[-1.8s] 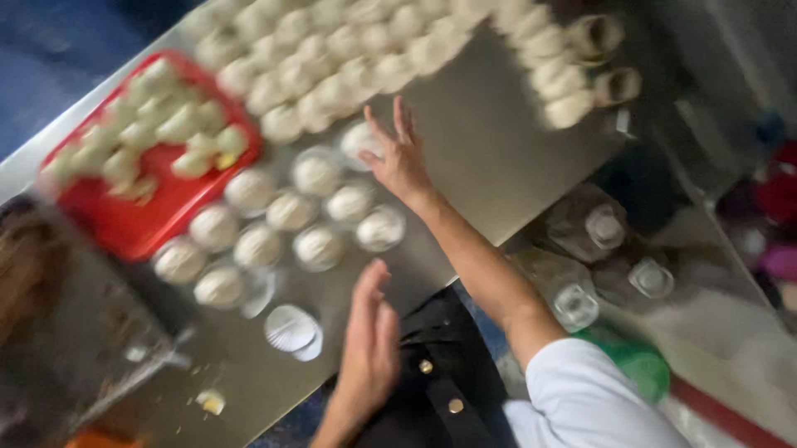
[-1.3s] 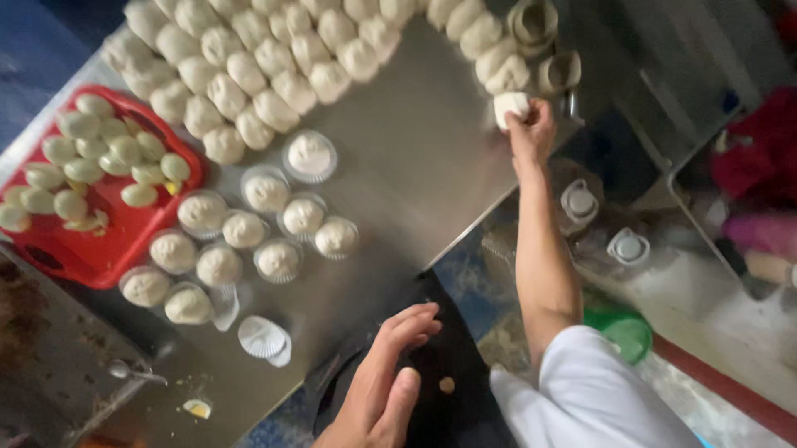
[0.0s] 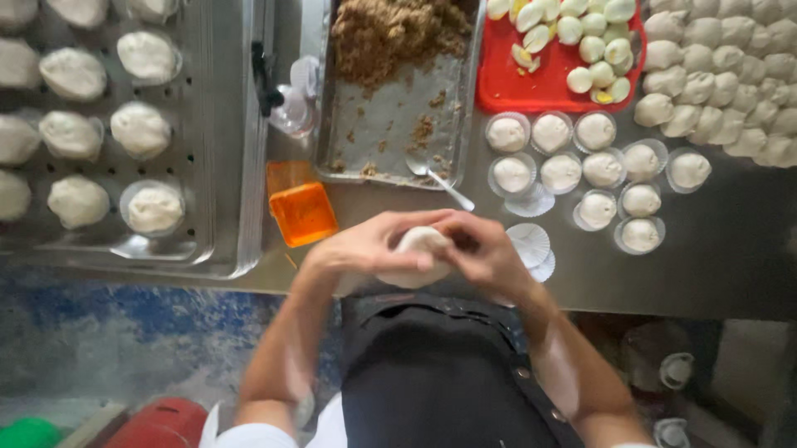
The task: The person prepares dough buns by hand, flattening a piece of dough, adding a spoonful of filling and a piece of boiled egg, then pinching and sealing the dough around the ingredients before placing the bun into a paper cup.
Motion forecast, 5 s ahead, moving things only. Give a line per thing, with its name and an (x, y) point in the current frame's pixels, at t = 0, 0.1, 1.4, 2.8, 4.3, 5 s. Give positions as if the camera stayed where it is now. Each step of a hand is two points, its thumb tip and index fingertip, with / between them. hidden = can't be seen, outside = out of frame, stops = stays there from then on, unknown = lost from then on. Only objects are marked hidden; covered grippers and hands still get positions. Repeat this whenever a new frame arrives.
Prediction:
white dough bun: (418, 255) (393, 242) (328, 178) (355, 151) (377, 236) (396, 237)
metal spoon: (438, 180) (427, 166) (377, 169) (387, 154) (439, 170) (439, 170)
boiled egg wedge: (417, 247) (417, 247) (417, 247) (417, 247) (428, 247) (406, 229)
left hand: (434, 248)/(446, 206) (409, 256)/(420, 236) (344, 185)/(356, 180) (376, 154)/(378, 142) (382, 231)/(383, 218) (417, 233)/(417, 216)
right hand: (445, 240)/(444, 235) (435, 199)/(431, 198) (389, 165)/(378, 161) (420, 185)/(407, 156) (431, 240)/(435, 230) (429, 245)/(423, 229)

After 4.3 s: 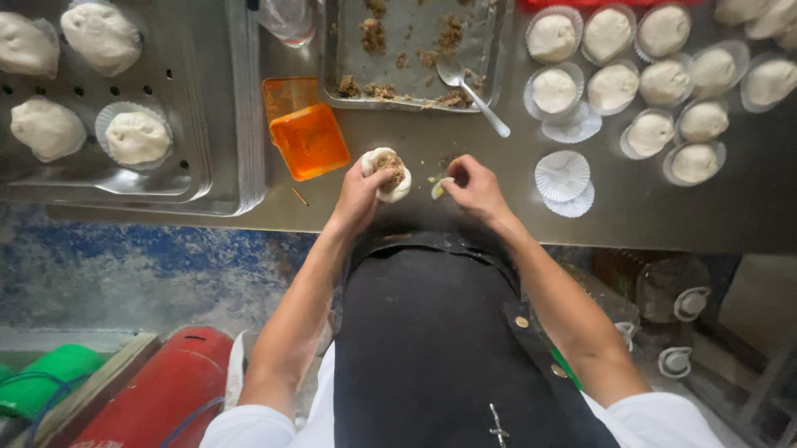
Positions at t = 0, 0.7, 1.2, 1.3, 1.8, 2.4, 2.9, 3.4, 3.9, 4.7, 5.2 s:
white dough bun: (387, 174) (418, 170) (411, 156) (414, 150) (429, 155) (435, 174) (430, 163) (431, 153) (444, 141) (438, 165) (446, 149)
boiled egg wedge: (441, 188) (420, 166) (407, 153) (414, 153) hidden hidden hidden hidden hidden hidden hidden
left hand: (391, 170)/(391, 155) (433, 171)/(433, 151) (421, 165)/(416, 128) (427, 161)/(417, 122) (442, 174)/(444, 138) (449, 181)/(459, 158) (437, 176)/(431, 117) (429, 164)/(433, 122) (423, 161)/(435, 128) (434, 169)/(449, 141) (410, 146)/(442, 127)
right hand: (444, 180)/(449, 169) (446, 185)/(440, 167) (457, 166)/(461, 141) (448, 172)/(456, 148) (462, 169)/(470, 153) (455, 181)/(456, 154) (450, 182)/(448, 161) (438, 176)/(445, 154) (449, 161)/(460, 139) (459, 180)/(463, 158) (464, 161)/(468, 140)

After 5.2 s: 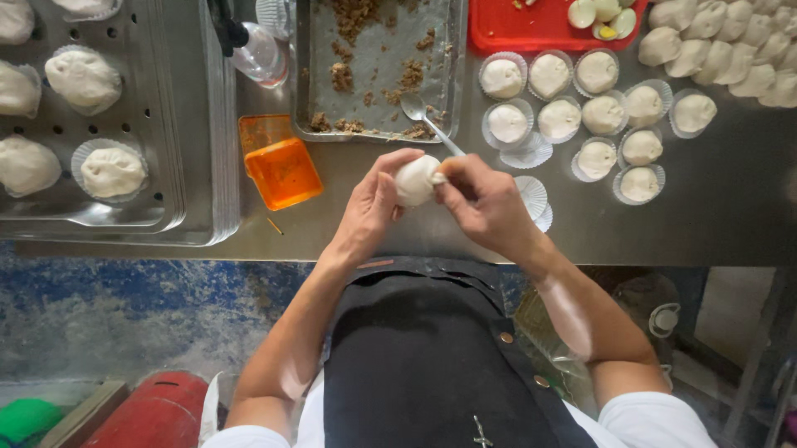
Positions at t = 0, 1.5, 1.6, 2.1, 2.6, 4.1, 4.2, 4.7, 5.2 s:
white dough bun: (417, 179) (508, 191) (490, 205) (683, 165) stops
white dough bun: hidden hidden hidden outside outside (700, 228) (674, 231) (340, 224) (303, 181)
metal spoon: (432, 126) (432, 126) (432, 126) (432, 126) (432, 126) (432, 126) (432, 126) (414, 116) outside
stack of white paper cups: (530, 200) (530, 200) (530, 200) (516, 187) (494, 203) stops
left hand: (388, 178)/(417, 161) (471, 198)/(460, 187) (474, 186)/(468, 179) (513, 186)/(499, 167) (696, 235)/(693, 232) (541, 126)/(570, 113) (495, 127)/(525, 114) (375, 228)/(380, 220) (329, 191)/(332, 181)
right hand: (438, 190)/(441, 172) (500, 209)/(504, 187) (495, 208)/(499, 186) (668, 171)/(711, 162) outside (643, 198)/(655, 108) (564, 201)/(588, 142) (416, 138)/(427, 129) (380, 24)/(368, 5)

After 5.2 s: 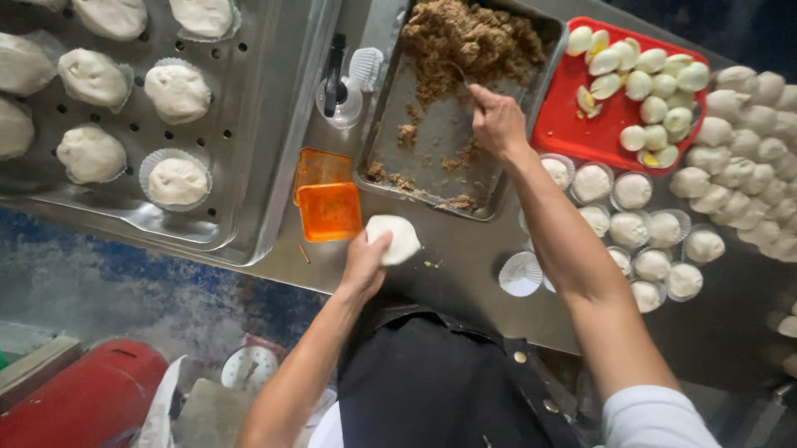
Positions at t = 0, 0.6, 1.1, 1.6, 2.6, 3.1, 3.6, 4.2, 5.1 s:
white dough bun: (392, 239) (378, 206) (396, 179) (450, 183) (492, 213) (514, 212) (493, 195) (484, 183) (450, 268)
metal spoon: (464, 80) (399, 189) (413, 180) (470, 185) (478, 209) (510, 198) (490, 189) stops
left hand: (389, 235)/(392, 224) (375, 206)/(384, 201) (373, 175)/(390, 164) (418, 172)/(420, 154) (453, 197)/(447, 174) (447, 182)/(456, 170) (435, 183)/(437, 172) (412, 182)/(434, 177) (420, 235)/(428, 234)
right hand: (476, 108)/(470, 91) (418, 195)/(408, 185) (445, 199)/(434, 180) (480, 217)/(481, 191) (495, 248)/(497, 221) (514, 240)/(515, 214) (547, 179)/(547, 169) (579, 79)/(597, 80) (450, 269)/(462, 248)

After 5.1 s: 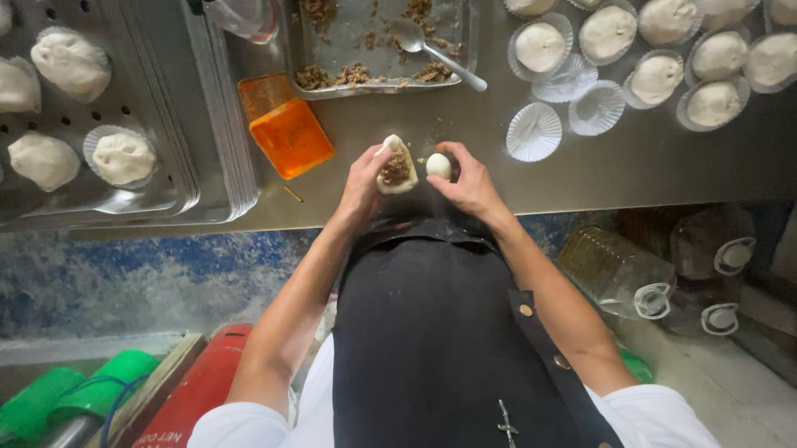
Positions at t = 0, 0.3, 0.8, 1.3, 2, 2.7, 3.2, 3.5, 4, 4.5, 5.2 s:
white dough bun: (396, 167) (397, 167) (411, 175) (410, 163) (416, 162) (417, 155) (429, 177) (430, 178) (421, 170) (430, 156) (434, 151)
peeled boiled egg: (438, 165) (435, 164) (450, 160) (450, 167) (414, 162) (418, 162) (422, 167) (425, 170) (430, 176) hidden hidden
left hand: (384, 149)/(399, 146) (388, 149)/(401, 146) (406, 163)/(415, 158) (409, 152)/(417, 148) (421, 164)/(424, 142) (418, 173)/(417, 131) (434, 182)/(441, 151) (434, 175)/(446, 149) (405, 171)/(394, 107) (427, 165)/(435, 130) (412, 153)/(422, 121)
right hand: (431, 176)/(439, 150) (430, 174)/(436, 152) (445, 166)/(450, 147) (450, 165)/(451, 153) (438, 182)/(433, 165) (449, 176)/(455, 157) (453, 182)/(463, 159) (445, 184)/(451, 169) (449, 179)/(454, 162) (434, 183)/(442, 164) (440, 166)/(450, 143)

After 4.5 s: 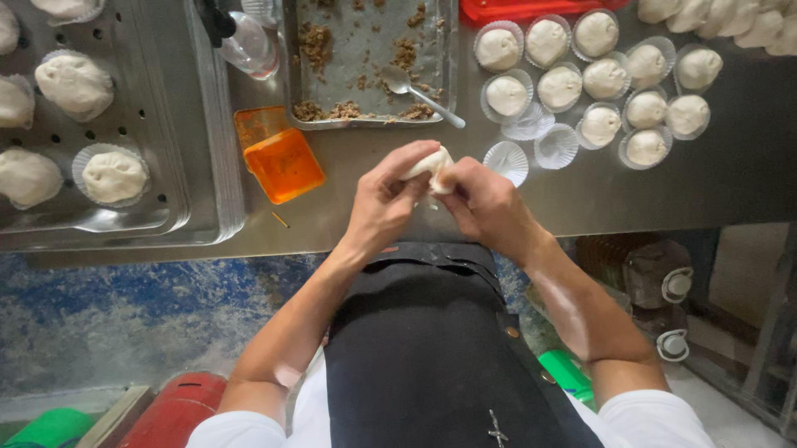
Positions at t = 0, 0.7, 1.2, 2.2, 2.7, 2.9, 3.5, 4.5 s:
white dough bun: (431, 169) (433, 167) (412, 177) (416, 167) (428, 183) (434, 175) (519, 191) (675, 178)
stack of white paper cups: (506, 163) (506, 163) (506, 163) (506, 163) (506, 163) (506, 163) (506, 163) (471, 190)
left hand: (428, 179)/(435, 147) (414, 167)/(421, 141) (402, 209)/(406, 140) (387, 152)/(420, 139) (420, 161)/(435, 149) (421, 157)/(440, 154) (465, 181)/(454, 165) (448, 156)/(450, 164)
right hand: (436, 193)/(443, 175) (438, 180)/(447, 160) (438, 186)/(435, 167) (439, 174)/(437, 159) (436, 189)/(442, 177) (444, 209)/(461, 166) (505, 201)/(526, 180) (643, 183)/(698, 172)

